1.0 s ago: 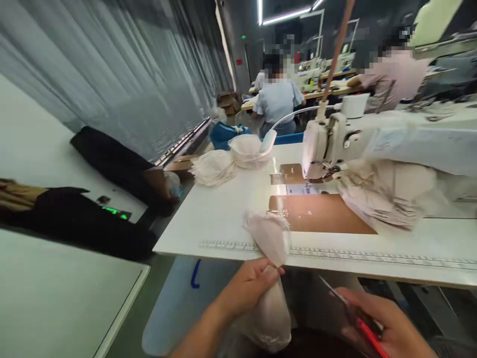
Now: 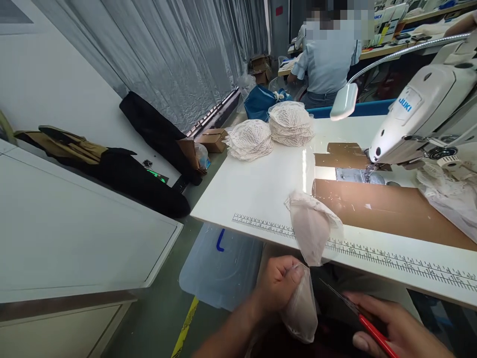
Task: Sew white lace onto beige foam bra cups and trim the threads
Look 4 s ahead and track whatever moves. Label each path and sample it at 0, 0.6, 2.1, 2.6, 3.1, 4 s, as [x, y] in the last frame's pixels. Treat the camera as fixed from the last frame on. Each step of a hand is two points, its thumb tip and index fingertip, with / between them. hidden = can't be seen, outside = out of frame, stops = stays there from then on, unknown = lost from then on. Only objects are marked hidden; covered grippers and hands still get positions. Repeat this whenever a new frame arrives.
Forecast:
red and yellow handled scissors: [364, 320] [345, 313] hidden hidden outside outside
beige foam bra cup with white lace: [301, 308] [300, 314] [263, 221] stops
beige foam bra cup with white lace: [312, 226] [312, 226] [312, 226] [328, 251] [370, 350] [338, 340]
left hand: [307, 268]/[306, 281] [307, 278]/[302, 290] [290, 194]/[301, 180] [312, 241]/[318, 241] [383, 354]/[352, 338] [351, 305]/[348, 315]
right hand: [349, 332]/[331, 305] [332, 319]/[325, 310] unknown

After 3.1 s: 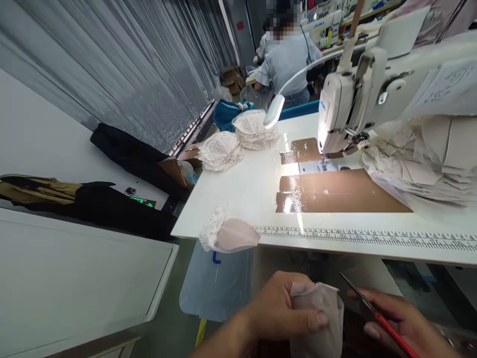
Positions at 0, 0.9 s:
red and yellow handled scissors: [379, 317] [370, 331]
beige foam bra cup with white lace: [319, 320] [303, 321]
left hand: [328, 320]/[314, 315] [314, 286]/[317, 296]
right hand: [362, 323]/[342, 298] [359, 348]/[349, 338]

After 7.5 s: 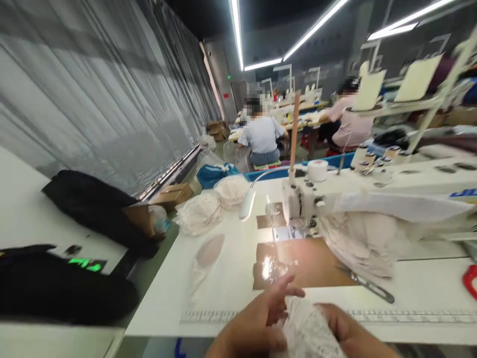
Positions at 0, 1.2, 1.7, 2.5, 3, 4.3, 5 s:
beige foam bra cup with white lace: [309, 330] [290, 307] [288, 286] [285, 314] [287, 315] [295, 314] [261, 235]
left hand: outside/[292, 282] [282, 282]/[270, 311] [268, 288]/[288, 282] [283, 322]/[287, 306] [273, 327]/[267, 277] [297, 310]/[290, 300] [268, 237]/[264, 248]
right hand: outside [303, 290]/[301, 312] [300, 281]/[300, 300] [286, 303]/[289, 316] [287, 303]/[295, 317] [292, 284]/[303, 300] [309, 252]/[311, 263]

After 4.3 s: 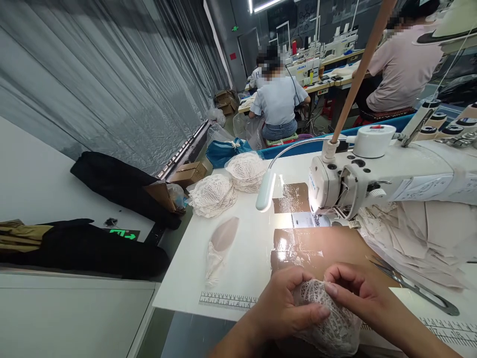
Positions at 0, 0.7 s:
beige foam bra cup with white lace: [326, 317] [281, 221]
left hand: [330, 317]/[318, 298] [289, 224]/[285, 236]
right hand: [322, 283]/[334, 299] [342, 244]/[342, 256]

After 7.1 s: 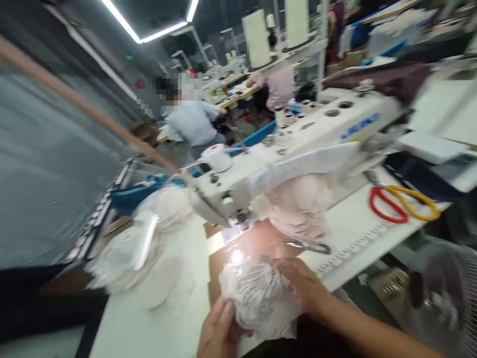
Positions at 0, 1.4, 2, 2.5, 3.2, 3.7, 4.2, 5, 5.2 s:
beige foam bra cup with white lace: [258, 295] [232, 348] [236, 343] [180, 287] [224, 256] [222, 246] [221, 245] [232, 295] [236, 293]
left hand: [238, 299]/[240, 297] [221, 332]/[229, 336] [226, 322]/[234, 323] [164, 275]/[169, 291] [235, 258]/[242, 270] [234, 245]/[241, 238] [232, 243]/[237, 232] [220, 271]/[232, 258] [228, 265]/[233, 259]
right hand: [274, 258]/[269, 288] [225, 319]/[244, 330] [226, 305]/[244, 311] [245, 262]/[251, 264] [262, 251]/[247, 252] [261, 242]/[242, 239] [261, 243]/[242, 240] [248, 256]/[243, 260] [251, 258]/[246, 265]

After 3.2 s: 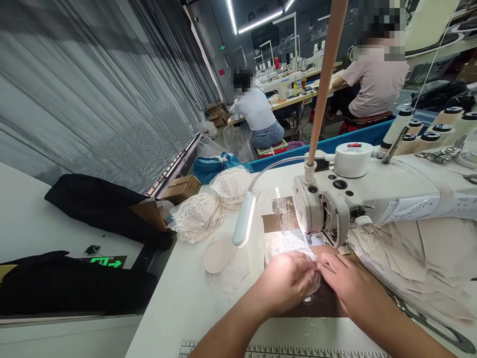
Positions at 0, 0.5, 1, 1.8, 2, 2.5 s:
beige foam bra cup with white lace: [292, 259] [288, 246] [286, 244] [300, 307] [301, 307] [300, 299]
left hand: [317, 272]/[321, 289] [307, 254]/[313, 249] [303, 249]/[309, 240] [295, 276]/[311, 269] [297, 271]/[303, 267] [292, 259]/[292, 254]
right hand: [338, 277]/[315, 266] [338, 266]/[310, 249] [339, 267]/[310, 250] [324, 275]/[312, 275] [326, 279]/[315, 282] [329, 278]/[317, 282]

